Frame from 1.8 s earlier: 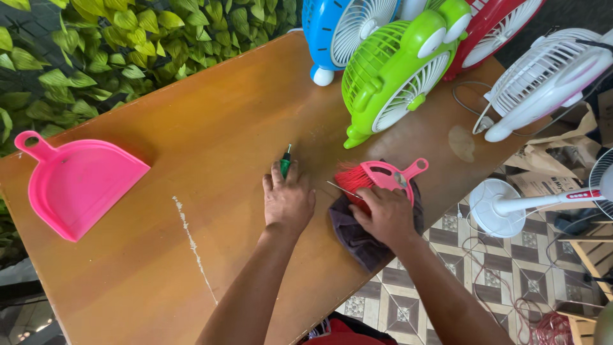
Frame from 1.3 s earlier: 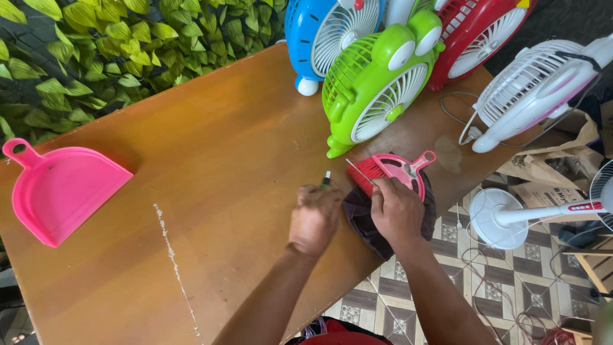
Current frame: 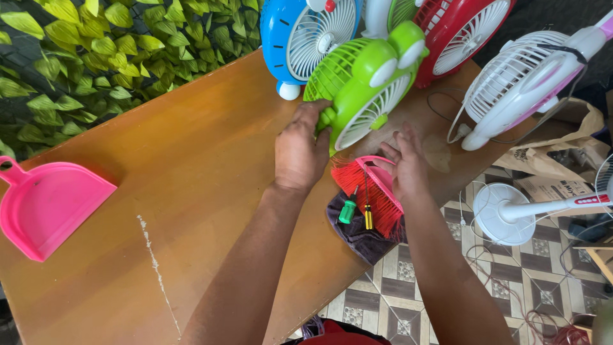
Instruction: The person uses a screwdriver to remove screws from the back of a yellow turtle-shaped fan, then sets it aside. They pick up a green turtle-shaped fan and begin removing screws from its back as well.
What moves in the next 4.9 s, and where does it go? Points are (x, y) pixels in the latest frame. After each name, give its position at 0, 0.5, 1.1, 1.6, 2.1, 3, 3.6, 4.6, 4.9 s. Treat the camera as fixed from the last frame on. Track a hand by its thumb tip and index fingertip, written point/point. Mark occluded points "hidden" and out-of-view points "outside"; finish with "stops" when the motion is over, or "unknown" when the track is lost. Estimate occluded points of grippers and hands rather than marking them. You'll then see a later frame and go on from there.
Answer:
green frog-shaped fan: (364, 88) (364, 131) (327, 128) (334, 133) (338, 136) (346, 138) (317, 146) (293, 211) (232, 256)
left hand: (328, 129)/(327, 104) (302, 169)/(311, 147) (265, 151)/(264, 129) (345, 130)/(314, 92) (369, 128)/(351, 80) (371, 128)/(361, 77) (427, 34)/(414, 49) (278, 156)/(266, 164) (176, 259)/(169, 273)
right hand: (402, 136)/(408, 125) (443, 144)/(425, 133) (422, 93)/(410, 93) (350, 93)/(334, 94) (340, 92)/(310, 87) (384, 52)/(402, 20) (375, 112)/(370, 85) (339, 128)/(310, 129) (280, 188)/(258, 186)

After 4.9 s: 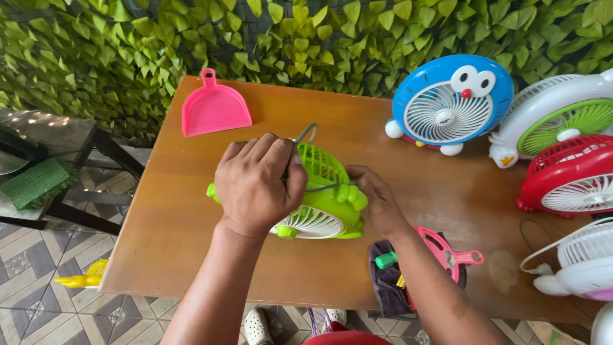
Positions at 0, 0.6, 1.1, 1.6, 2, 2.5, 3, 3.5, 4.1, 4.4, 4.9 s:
green frog-shaped fan: (305, 194) (284, 193) (290, 200) (259, 222) (228, 216) (247, 224) (247, 224) (257, 227) (257, 239) (256, 239) (252, 241)
yellow-and-black screwdriver: (401, 280) (401, 280) (401, 280) (401, 280) (401, 280) (436, 264) (468, 273) (285, 210) (169, 213) (168, 212) (162, 213)
left hand: (296, 155)/(286, 159) (259, 139)/(253, 145) (226, 173)/(226, 175) (199, 198)/(199, 204) (195, 196)/(199, 201) (273, 159)/(267, 174) (363, 186)/(363, 178) (200, 215)/(192, 189) (208, 238)/(206, 206) stops
right hand: (361, 178)/(342, 171) (359, 207)/(364, 175) (362, 190)/(345, 180) (327, 205)/(331, 208) (284, 228)/(293, 215) (432, 251)/(436, 241) (459, 269)/(466, 265) (301, 217)/(297, 206) (186, 214)/(182, 208) stops

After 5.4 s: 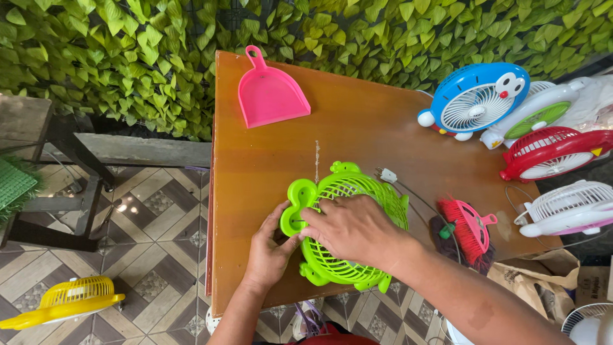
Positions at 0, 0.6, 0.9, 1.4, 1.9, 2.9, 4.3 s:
right hand: (313, 229)/(312, 214) (306, 232)/(267, 225) (310, 225)/(265, 208) (310, 230)/(274, 202) (309, 233)/(281, 208) (327, 215)/(328, 209) (313, 191)/(323, 183)

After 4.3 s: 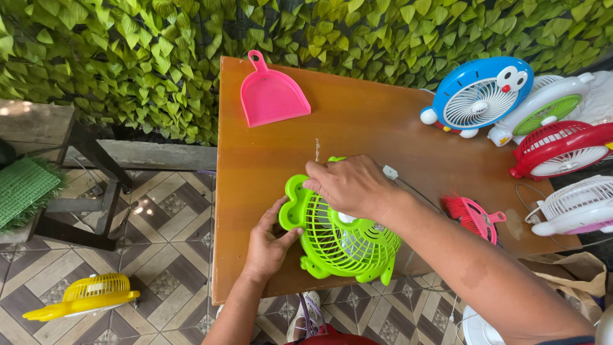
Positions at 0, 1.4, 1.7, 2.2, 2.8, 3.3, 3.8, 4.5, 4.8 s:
green frog-shaped fan: (343, 225) (348, 219) (348, 218) (346, 218) (346, 218) (350, 211) (340, 208) stops
yellow-and-black screwdriver: hidden hidden (299, 161) (297, 161) (295, 162) (351, 153) (346, 149) (365, 147) (361, 148)
left hand: (301, 229)/(288, 198) (302, 223)/(287, 197) (301, 222)/(287, 196) (301, 221)/(286, 196) (300, 222)/(285, 197) (295, 190)/(293, 180) (288, 185)/(289, 184) (270, 92)/(268, 92) (283, 131)/(282, 128)
right hand: (311, 184)/(320, 176) (294, 160)/(273, 144) (291, 163)/(282, 148) (296, 159)/(288, 146) (289, 169)/(286, 155) (348, 149)/(343, 142) (347, 144)/(344, 135) (368, 145)/(368, 134) (364, 147)/(364, 136)

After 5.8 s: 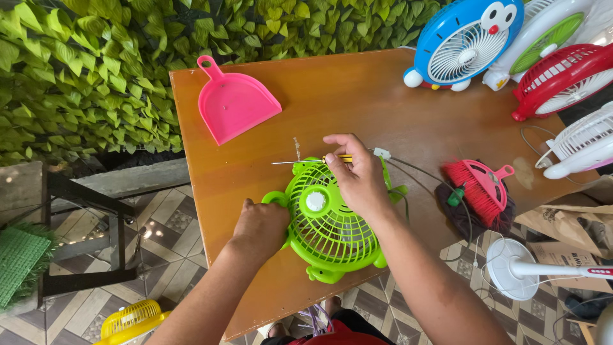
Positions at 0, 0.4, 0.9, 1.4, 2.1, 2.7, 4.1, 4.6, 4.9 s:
green frog-shaped fan: (328, 220) (328, 220) (328, 220) (328, 220) (328, 220) (342, 221) (331, 211) stops
yellow-and-black screwdriver: (326, 160) (328, 154) (331, 151) (329, 155) (335, 153) (369, 242) (321, 258) (312, 264) (314, 261)
left hand: (274, 230)/(274, 228) (248, 149)/(245, 151) (224, 140)/(225, 141) (221, 158)/(221, 152) (217, 101)/(217, 97) (312, 266)/(283, 234) (300, 263)/(289, 244) stops
right hand: (328, 156)/(327, 141) (332, 151)/(332, 136) (335, 151)/(335, 136) (333, 152)/(332, 139) (341, 152)/(337, 139) (360, 245)/(367, 242) (326, 257)/(333, 253) (319, 262)/(325, 257) (320, 257)/(328, 254)

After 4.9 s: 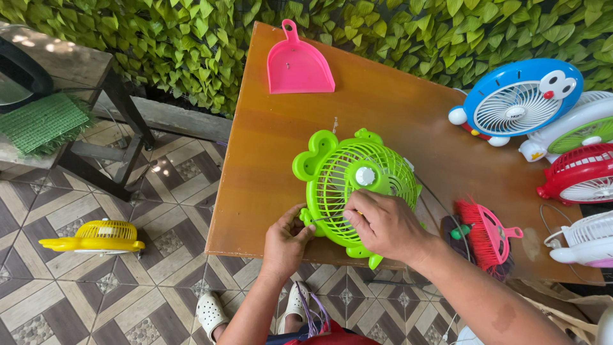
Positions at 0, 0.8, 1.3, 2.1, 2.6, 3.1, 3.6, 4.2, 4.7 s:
right hand: (347, 213)/(354, 212) (340, 227)/(310, 212) (323, 223)/(302, 203) (337, 219)/(288, 202) (333, 224)/(292, 202) (333, 221)/(293, 193) (330, 222)/(296, 192) (336, 219)/(300, 193) (334, 229)/(304, 198)

